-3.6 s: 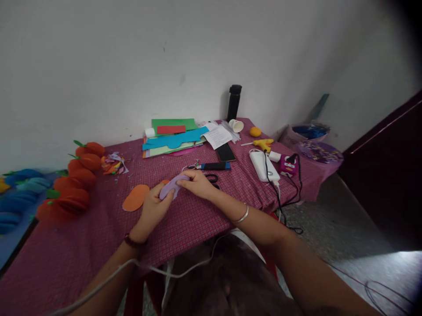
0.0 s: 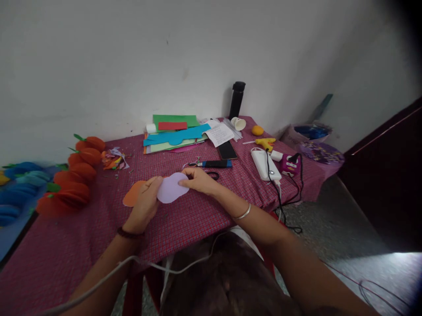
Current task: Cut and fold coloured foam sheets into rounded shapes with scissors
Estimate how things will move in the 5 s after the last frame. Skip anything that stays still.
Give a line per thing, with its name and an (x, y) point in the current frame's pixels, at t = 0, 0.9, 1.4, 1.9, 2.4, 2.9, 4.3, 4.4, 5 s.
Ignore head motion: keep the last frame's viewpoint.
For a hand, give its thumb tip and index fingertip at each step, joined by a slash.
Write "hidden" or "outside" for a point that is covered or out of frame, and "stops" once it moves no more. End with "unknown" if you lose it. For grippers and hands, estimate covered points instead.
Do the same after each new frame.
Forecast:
lilac rounded foam cutouts: (172, 188) (173, 178) (182, 168) (180, 171) (170, 190) (171, 183) (184, 177) (180, 180) (176, 186)
orange-topped rounded foam cutout stack: (134, 193) (134, 193) (136, 192) (137, 191) (157, 174) (171, 172) (171, 186) stops
left hand: (166, 178)/(166, 186) (177, 188)/(174, 191) unknown
right hand: (178, 184)/(182, 182) (178, 185)/(179, 179) (184, 173)/(182, 169) (182, 175)/(180, 170) (176, 187)/(174, 188) (177, 181)/(180, 185) (180, 173)/(181, 183) (177, 180)/(182, 185) (180, 189)/(181, 192)

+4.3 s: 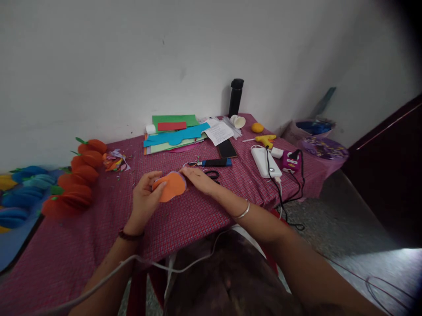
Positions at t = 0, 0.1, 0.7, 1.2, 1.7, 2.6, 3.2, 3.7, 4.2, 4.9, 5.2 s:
lilac rounded foam cutouts: (183, 176) (179, 180) (176, 186) hidden hidden hidden hidden hidden (171, 187) (177, 182) (177, 183)
left hand: (168, 183)/(163, 176) (168, 183)/(165, 176) (173, 191)/(172, 195) (174, 189)/(174, 190) (167, 185)/(171, 183) (175, 187)/(178, 186) (174, 187)/(173, 193) (170, 184)/(170, 182) (173, 194)/(174, 194) (171, 189)/(173, 185) (168, 184)/(169, 185)
right hand: (179, 173)/(181, 183) (176, 180)/(181, 184) (180, 189)/(181, 191) (176, 190)/(176, 192) (174, 189)/(176, 191) (172, 191)/(175, 192) (174, 185)/(179, 187) (175, 189)/(177, 192) (180, 180)/(171, 181) (172, 189)/(175, 194) (173, 191)/(178, 196)

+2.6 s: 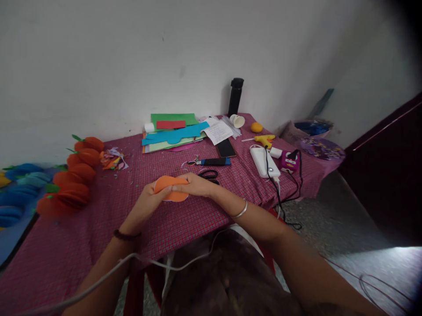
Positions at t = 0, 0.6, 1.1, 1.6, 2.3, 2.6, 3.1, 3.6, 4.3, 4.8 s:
orange-topped rounded foam cutout stack: (172, 188) (171, 185) (165, 185) (170, 179) (164, 183) (164, 189) (166, 183) (169, 189) stops
left hand: (174, 186)/(177, 185) (173, 186)/(172, 192) (169, 183)/(169, 181) (172, 193)/(173, 193) (170, 187)/(172, 184) (166, 183)/(168, 184) (171, 187)/(174, 188) (175, 190)/(178, 188) (173, 187)/(173, 189) (168, 180)/(175, 179)
right hand: (171, 190)/(173, 191) (173, 184)/(177, 186) (174, 188)/(176, 191) (179, 179)/(169, 180) (171, 188)/(174, 193) (172, 190)/(177, 195) (175, 189)/(175, 190) (176, 190)/(177, 191) (176, 189)/(178, 191) (174, 183)/(180, 186)

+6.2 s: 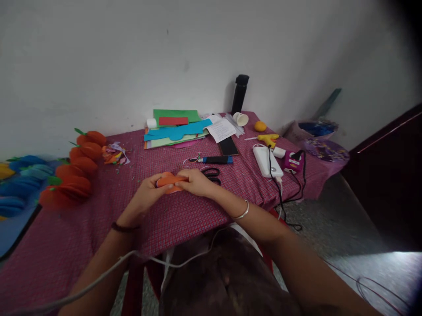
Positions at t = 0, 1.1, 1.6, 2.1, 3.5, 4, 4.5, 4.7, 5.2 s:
orange-topped rounded foam cutout stack: (171, 183) hidden (10, 252) (107, 190) (117, 168) stops
right hand: (175, 183)/(179, 186) (171, 201)/(168, 205) (183, 206)/(172, 201) (177, 208)/(170, 210) (173, 209)/(169, 210) (174, 207)/(169, 209) (174, 205)/(171, 207) stops

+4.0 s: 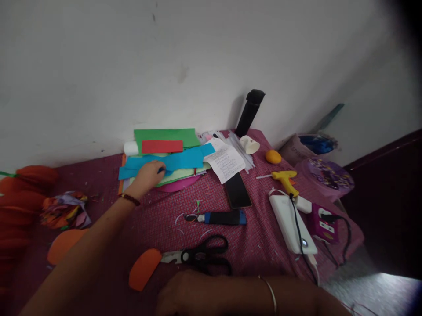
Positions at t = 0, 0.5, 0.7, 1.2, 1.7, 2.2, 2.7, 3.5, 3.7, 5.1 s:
bunch of long blue foam strips: (170, 162) (172, 161) (171, 161) (171, 157) (175, 158) (184, 158) (173, 146) (151, 284) (159, 297) (176, 312)
left hand: (163, 171)/(166, 169) (165, 171)/(168, 156) (166, 168)/(168, 153) (156, 161)/(161, 156) (168, 158)/(169, 159) (182, 162)/(185, 150) (176, 153)/(174, 148) (159, 286)/(185, 277) (170, 280)/(195, 282) outside/(143, 307)
right hand: outside outside outside outside outside outside outside (195, 278)/(175, 256) (190, 266)/(188, 260) outside/(216, 292)

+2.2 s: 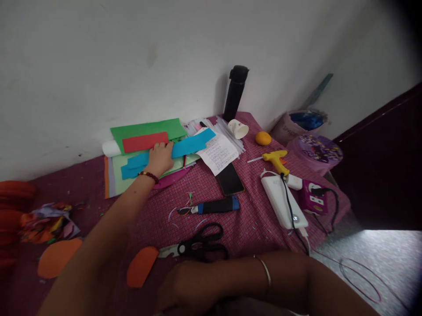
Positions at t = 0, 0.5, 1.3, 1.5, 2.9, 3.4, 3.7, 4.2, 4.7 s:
bunch of long blue foam strips: (171, 152) (157, 140) (138, 308) (152, 315) (176, 310) outside outside outside outside
left hand: (169, 156)/(171, 143) (159, 148)/(157, 143) (144, 291)/(174, 275) (159, 280)/(188, 275) outside/(146, 301) outside/(149, 289) unknown
right hand: outside outside (182, 276)/(165, 254) (179, 263)/(180, 254) (228, 297)/(212, 279) (203, 315)/(187, 302) (205, 309)/(196, 299) (206, 306)/(209, 301) (216, 300)/(217, 302)

